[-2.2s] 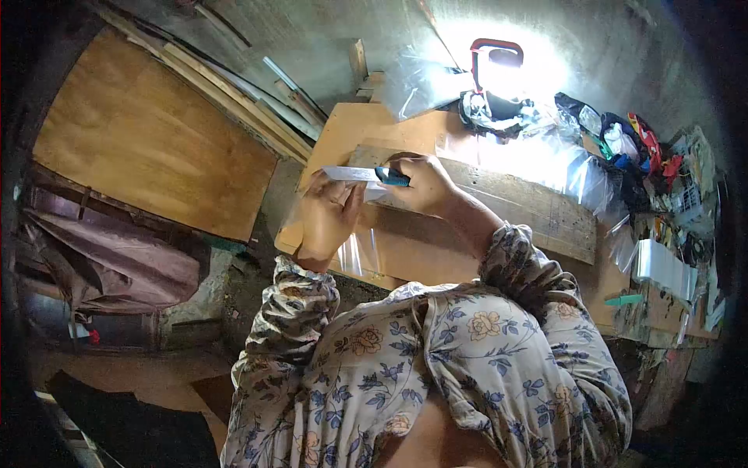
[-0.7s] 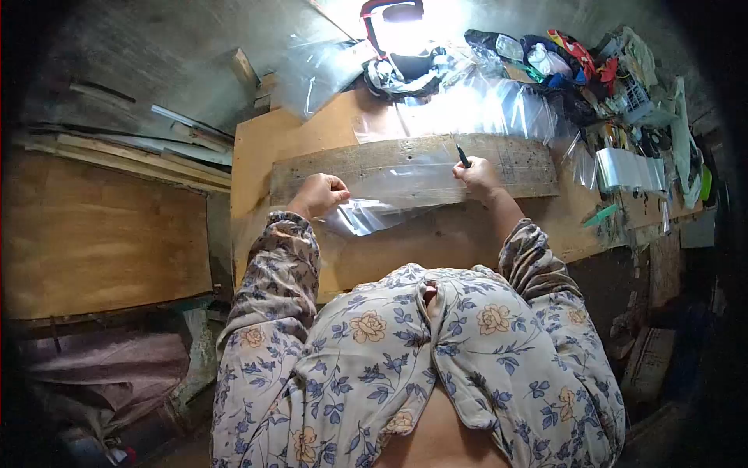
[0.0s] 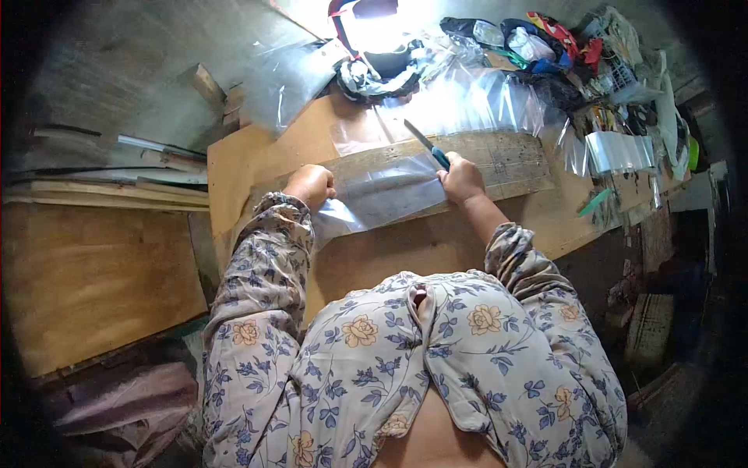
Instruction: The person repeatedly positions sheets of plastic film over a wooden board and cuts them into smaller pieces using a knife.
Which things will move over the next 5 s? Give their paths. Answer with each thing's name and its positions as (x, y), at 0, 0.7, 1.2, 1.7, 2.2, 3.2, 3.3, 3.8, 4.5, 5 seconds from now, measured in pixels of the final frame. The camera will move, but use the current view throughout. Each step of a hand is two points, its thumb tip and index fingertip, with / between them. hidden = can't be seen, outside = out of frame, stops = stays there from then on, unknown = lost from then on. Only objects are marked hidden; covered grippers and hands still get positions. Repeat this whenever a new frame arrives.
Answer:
blue-handled utility knife: (435, 151) (438, 173) (433, 163) (476, 216) (465, 216) (429, 157) (435, 152) (462, 143) (405, 162) (389, 157)
long clear plastic film strip: (368, 197) (368, 192) (344, 200) (345, 198) (346, 195) (340, 197) (340, 195) (361, 190) (330, 201) (322, 202)
left hand: (333, 194)/(329, 190) (332, 192)/(324, 185) (448, 204)/(443, 179) (436, 192)/(445, 175) (434, 193)/(446, 172) (410, 186)/(413, 158) (399, 201)/(395, 167) (384, 211)/(368, 177) (374, 222)/(357, 193) outside/(228, 429)
right hand: (440, 171)/(445, 163) (451, 187)/(440, 164) (455, 180)/(436, 145) (482, 242)/(488, 216) (473, 236)/(475, 219) (433, 174)/(444, 163) (439, 167)/(448, 163) (449, 157)/(465, 139) (404, 170)/(410, 147) (395, 170)/(395, 154)

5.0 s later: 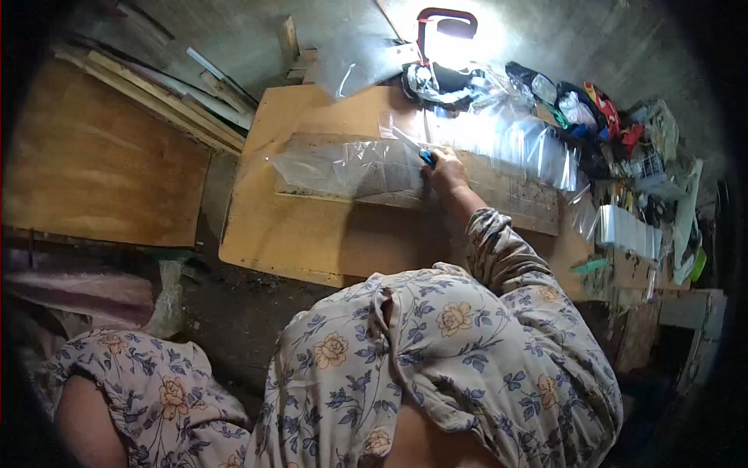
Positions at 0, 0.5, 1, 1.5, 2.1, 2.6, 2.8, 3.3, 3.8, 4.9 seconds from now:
blue-handled utility knife: (423, 153) (423, 154) (424, 154) (425, 153) (410, 113) (357, 86) (445, 186) (373, 144) (425, 149) (418, 160)
long clear plastic film strip: (351, 168) (346, 169) (346, 167) (350, 165) (327, 146) (252, 153) (296, 167) (332, 218) (367, 223) (368, 200)
left hand: (221, 317)/(228, 200) (204, 381)/(189, 268) (197, 404)/(177, 291) (192, 411)/(175, 294) (128, 337)/(133, 251) (211, 167)/(265, 135) (202, 141)/(204, 121) (324, 194)/(342, 176) (344, 192)/(341, 190) (384, 170)/(375, 161)
right hand: (424, 165)/(429, 153) (425, 167)/(427, 151) (425, 166)/(428, 152) (429, 158)/(430, 149) (401, 122)/(413, 121) (362, 105)/(361, 96) (440, 190)/(440, 186) (360, 174)/(360, 158) (395, 176)/(394, 159) (408, 169)/(413, 151)

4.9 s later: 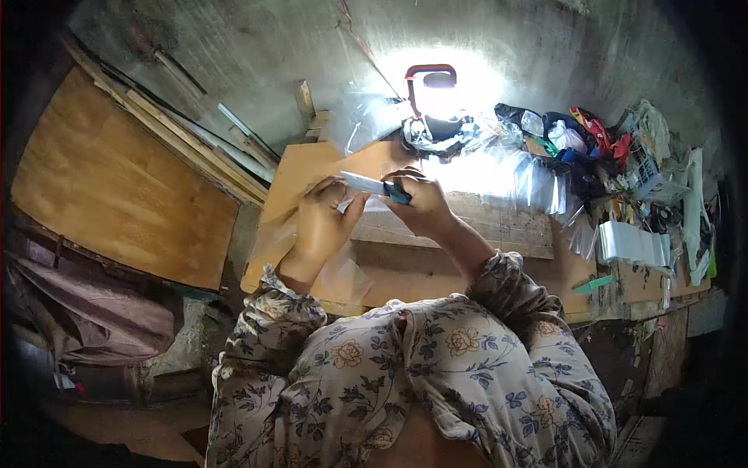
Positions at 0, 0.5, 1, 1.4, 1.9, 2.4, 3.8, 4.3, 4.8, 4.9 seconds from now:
blue-handled utility knife: (388, 190) (448, 106) (489, 178) (462, 205) (463, 225) (459, 210) (471, 243) (450, 203) (538, 173) (495, 181)
long clear plastic film strip: (351, 222) (360, 178) (395, 214) (400, 220) (399, 221) (375, 219) (378, 217) (370, 211) (375, 223) (375, 223)
left hand: (362, 198)/(355, 192) (351, 203)/(348, 203) (365, 200)/(360, 198) (374, 209)/(370, 203) (375, 210)/(368, 203) (455, 238)/(460, 223) (450, 238)/(463, 214) (441, 219)/(447, 190) (402, 230)/(398, 204) (405, 228)/(403, 204)
right hand: (380, 197)/(384, 183) (428, 118)/(432, 121) (476, 184)/(474, 186) (460, 215)/(467, 215) (468, 229)/(464, 219) (468, 226)/(462, 196) (472, 260)/(476, 247) (443, 220)/(459, 208) (533, 182)/(543, 181) (487, 186)/(501, 182)

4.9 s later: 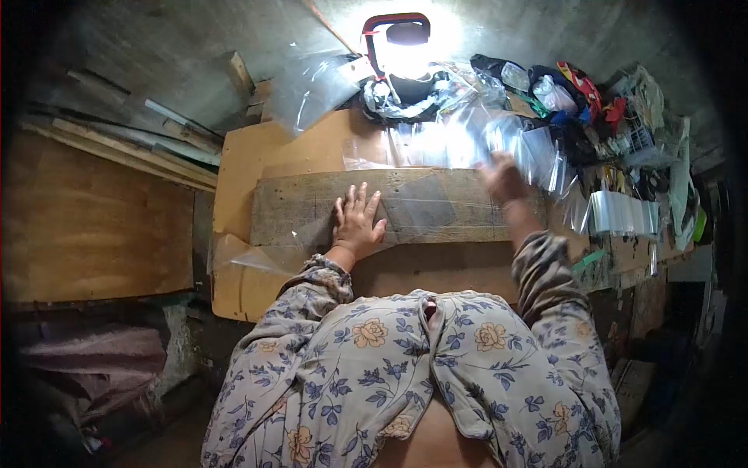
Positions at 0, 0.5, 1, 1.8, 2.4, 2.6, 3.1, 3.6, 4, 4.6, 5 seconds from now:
blue-handled utility knife: (484, 157) (430, 193) (413, 219) (436, 178) (459, 196) (423, 188) (409, 199) (424, 161) (512, 129) (482, 187) (469, 185)
long clear plastic film strip: (346, 221) (340, 231) (323, 238) (398, 225) (396, 227) (402, 224) (397, 234) (390, 209) (383, 206) (396, 212) (394, 215)
left hand: (381, 222)/(376, 193) (303, 224)/(359, 237) (285, 221)/(348, 232) (406, 231)/(410, 217) (380, 198)/(376, 196) (384, 204)/(381, 201) (385, 219)/(385, 211) (380, 227)/(371, 217) (358, 221)/(352, 216) (360, 217)/(353, 214) (353, 211)/(344, 204)
right hand: (476, 164)/(491, 157) (424, 203)/(428, 192) (410, 224)/(409, 216) (413, 197)/(410, 179) (433, 204)/(434, 188) (416, 205)/(414, 190) (401, 219)/(402, 205) (425, 165)/(429, 160) (495, 141)/(496, 137) (470, 197)/(470, 196) (465, 198)/(470, 192)

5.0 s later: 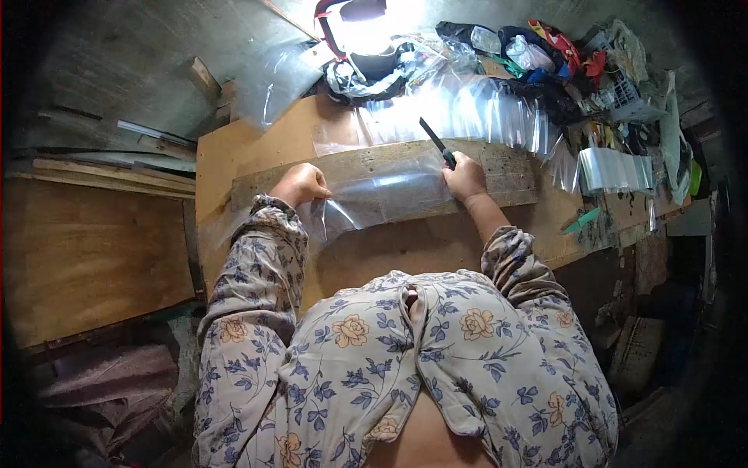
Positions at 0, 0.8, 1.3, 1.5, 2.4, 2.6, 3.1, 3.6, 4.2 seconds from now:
blue-handled utility knife: (446, 154) (445, 159) (445, 159) (445, 159) (445, 175) (442, 166) (460, 183) (471, 228) (460, 172)
long clear plastic film strip: (372, 195) (369, 198) (366, 196) (367, 196) (365, 191) (336, 197) (338, 206) (336, 203) (335, 199)
left hand: (328, 197)/(319, 192) (328, 197)/(321, 194) (329, 192)/(322, 191) (328, 193)/(322, 192) (320, 189)/(312, 178) (405, 190)/(410, 183) (438, 195)/(443, 175) (439, 194)/(447, 175) (434, 196)/(444, 163)
right hand: (444, 169)/(449, 162) (446, 171)/(452, 160) (445, 170)/(451, 159) (445, 170)/(452, 160) (450, 192)/(443, 160) (453, 192)/(438, 147) (458, 206)/(466, 164) (475, 244)/(478, 228) (463, 181)/(465, 168)

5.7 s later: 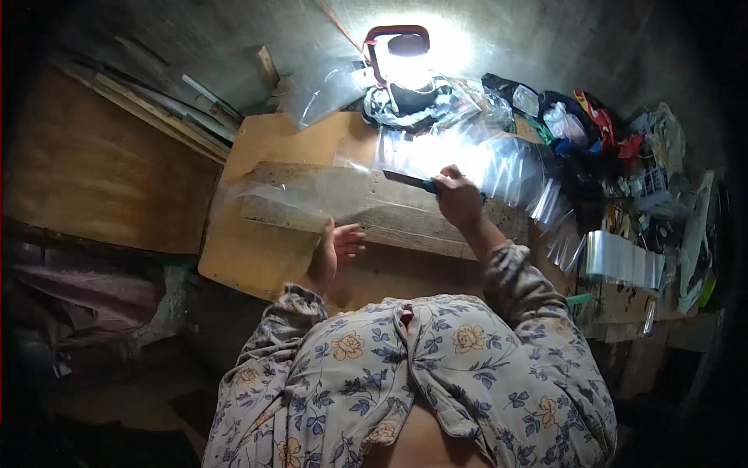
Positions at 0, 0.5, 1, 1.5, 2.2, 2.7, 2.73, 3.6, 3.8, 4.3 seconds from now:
blue-handled utility knife: (428, 185) (463, 252) (407, 176) (420, 206) (360, 175) (465, 125) (470, 128) (473, 202) (469, 204) (467, 206)
long clear plastic film strip: (333, 187) (356, 194) (341, 228) (340, 235) (329, 221) (343, 187) (344, 187) (373, 210) stops
left hand: (333, 219)/(352, 228) (288, 129)/(313, 118) (341, 209)/(343, 201) (332, 208)/(329, 203) (332, 202)/(328, 193) (321, 197)/(319, 193) (320, 199)/(318, 195) (342, 201)/(339, 199) (341, 203)/(337, 205) (341, 205)/(337, 207)
right hand: (440, 189)/(433, 181) (453, 260)/(452, 252) (370, 193)/(380, 175) (379, 210)/(392, 201) (353, 192)/(363, 182) (440, 144)/(448, 141) (445, 147)/(451, 144) (455, 209)/(455, 210) (452, 211)/(453, 212) (448, 214)/(449, 216)

